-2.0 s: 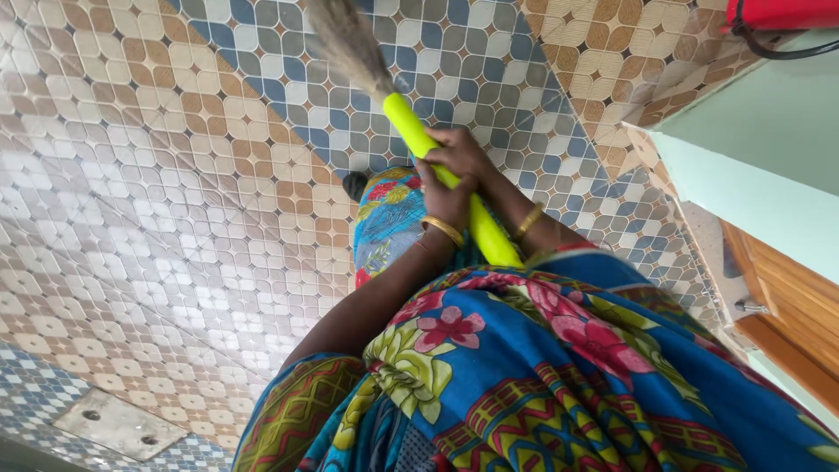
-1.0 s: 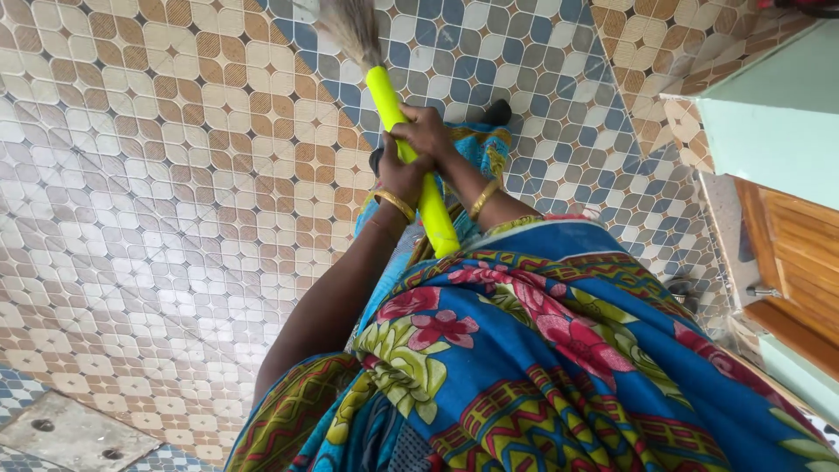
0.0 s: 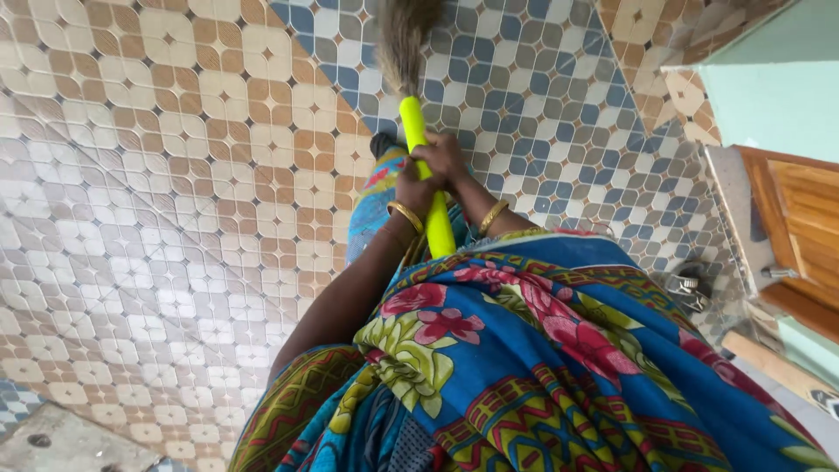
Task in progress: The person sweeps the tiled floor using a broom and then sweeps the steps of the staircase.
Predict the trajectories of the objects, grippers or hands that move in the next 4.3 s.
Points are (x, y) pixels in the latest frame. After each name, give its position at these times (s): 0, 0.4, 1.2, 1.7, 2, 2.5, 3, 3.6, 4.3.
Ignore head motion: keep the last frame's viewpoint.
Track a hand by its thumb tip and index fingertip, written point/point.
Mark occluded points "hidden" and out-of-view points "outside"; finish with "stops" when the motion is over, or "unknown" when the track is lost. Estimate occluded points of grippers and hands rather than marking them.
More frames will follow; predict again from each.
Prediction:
grass broom with neon yellow handle: (412, 113) (454, 133) (301, 103) (317, 91) (245, 98) (269, 30) (240, 38) outside outside
left hand: (442, 176)/(423, 157) (472, 207)/(458, 184) (335, 175)/(324, 156) (329, 162)/(323, 139) (273, 162)/(265, 143) (315, 116)/(291, 82) (294, 91)/(276, 79) (327, 65)/(295, 43) (271, 27)/(203, 17)
right hand: (414, 151)/(417, 142) (447, 172)/(451, 163) (311, 145)/(313, 136) (314, 133)/(322, 128) (259, 143)/(270, 135) (287, 81)/(292, 59) (264, 78)/(265, 70) (280, 33)/(281, 18) (212, 11)/outside

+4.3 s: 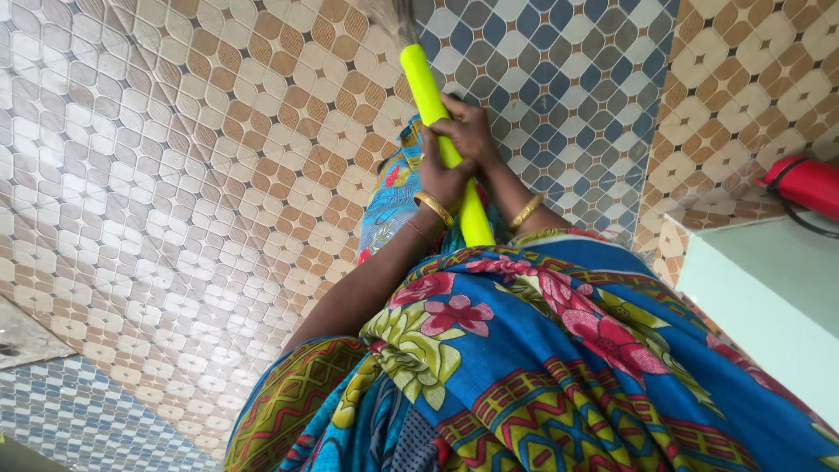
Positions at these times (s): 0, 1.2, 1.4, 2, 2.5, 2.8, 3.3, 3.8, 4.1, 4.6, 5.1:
grass broom with neon yellow handle: (419, 71) (297, 110) (332, 121) (215, 145) (269, 75) (233, 91) (126, 78) outside outside outside outside
left hand: (472, 156)/(421, 119) (346, 196)/(315, 161) (356, 205)/(337, 170) (265, 204)/(249, 182) (316, 152)/(302, 124) (274, 154)/(262, 136) (209, 124)/(174, 114) (306, 52)/(284, 34) (276, 57)/(244, 46) outside outside
right hand: (434, 123)/(431, 97) (314, 162)/(312, 144) (333, 168)/(335, 157) (239, 181)/(241, 165) (287, 120)/(285, 104) (258, 134)/(267, 125) (173, 114)/(167, 92) (275, 22)/(276, 14) (233, 39)/(230, 34) outside outside

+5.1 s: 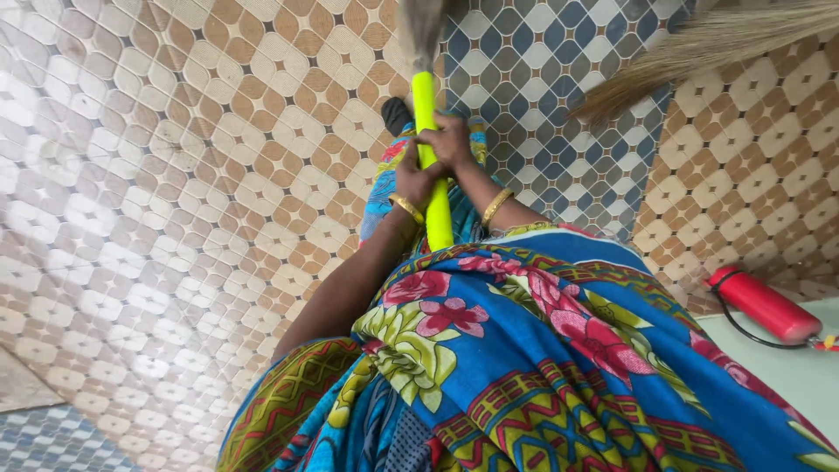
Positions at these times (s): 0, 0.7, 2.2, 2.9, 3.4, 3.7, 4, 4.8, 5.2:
grass broom with neon yellow handle: (423, 92) (510, 18) outside outside outside outside outside outside outside
left hand: (446, 163)/(421, 137) (527, 119)/(494, 73) outside outside outside outside outside outside outside
right hand: (419, 134)/(421, 124) (504, 75)/(509, 56) outside outside outside outside outside outside outside

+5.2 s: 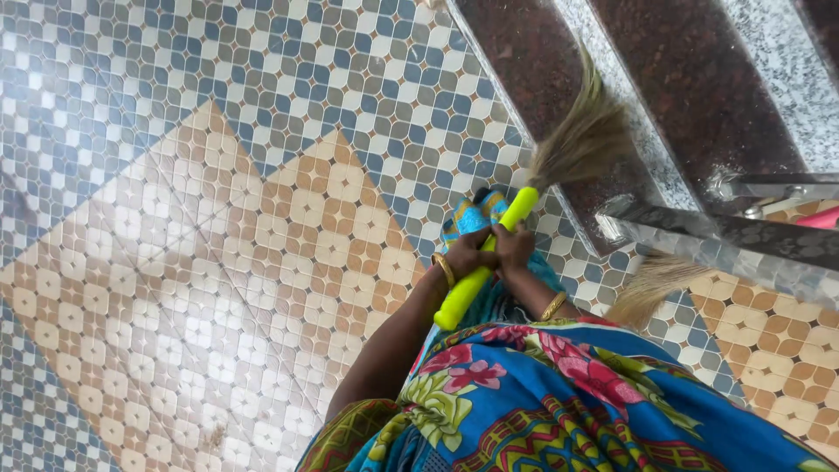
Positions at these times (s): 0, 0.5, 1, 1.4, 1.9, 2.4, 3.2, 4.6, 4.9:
grass broom with neon yellow handle: (522, 205) (482, 129) (449, 34) (471, 85) (423, 70) (463, 132) (467, 114) outside (563, 45)
left hand: (496, 260)/(501, 233) (452, 192)/(457, 171) (446, 104)/(444, 80) (418, 139)/(433, 107) (384, 122)/(398, 95) (398, 165)/(429, 135) (372, 147)/(420, 111) (441, 52)/outside (490, 103)/(523, 57)
right hand: (495, 224)/(507, 225) (450, 157)/(458, 163) (433, 77)/(438, 78) (437, 117)/(447, 115) (404, 104)/(412, 104) (436, 146)/(442, 147) (422, 125)/(430, 125) (480, 5)/(502, 7) (531, 70)/(540, 70)

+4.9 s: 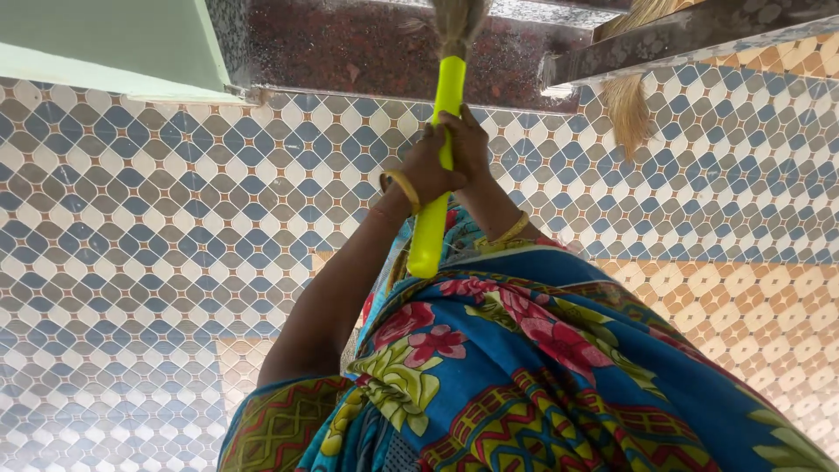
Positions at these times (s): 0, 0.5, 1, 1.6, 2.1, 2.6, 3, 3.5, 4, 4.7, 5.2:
grass broom with neon yellow handle: (451, 81) (495, 71) outside outside outside outside outside outside hidden hidden hidden
left hand: (462, 180)/(437, 122) (461, 183)/(461, 115) (337, 72)/outside (353, 28)/outside outside outside outside outside unknown
right hand: (446, 117)/(446, 104) (470, 103)/(474, 93) outside outside outside outside outside outside unknown

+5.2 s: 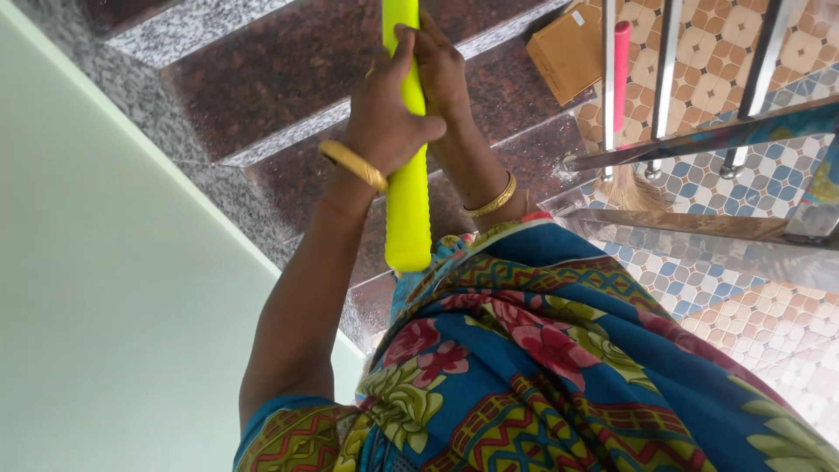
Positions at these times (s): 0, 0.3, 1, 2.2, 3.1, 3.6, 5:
grass broom with neon yellow handle: (404, 52) (447, 44) (497, 22) outside outside outside outside
left hand: (437, 122)/(403, 20) (470, 129)/(459, 23) (510, 130)/(508, 15) outside outside outside outside
right hand: (411, 34)/(404, 19) (456, 27)/(451, 10) (489, 33)/(484, 20) outside outside outside outside

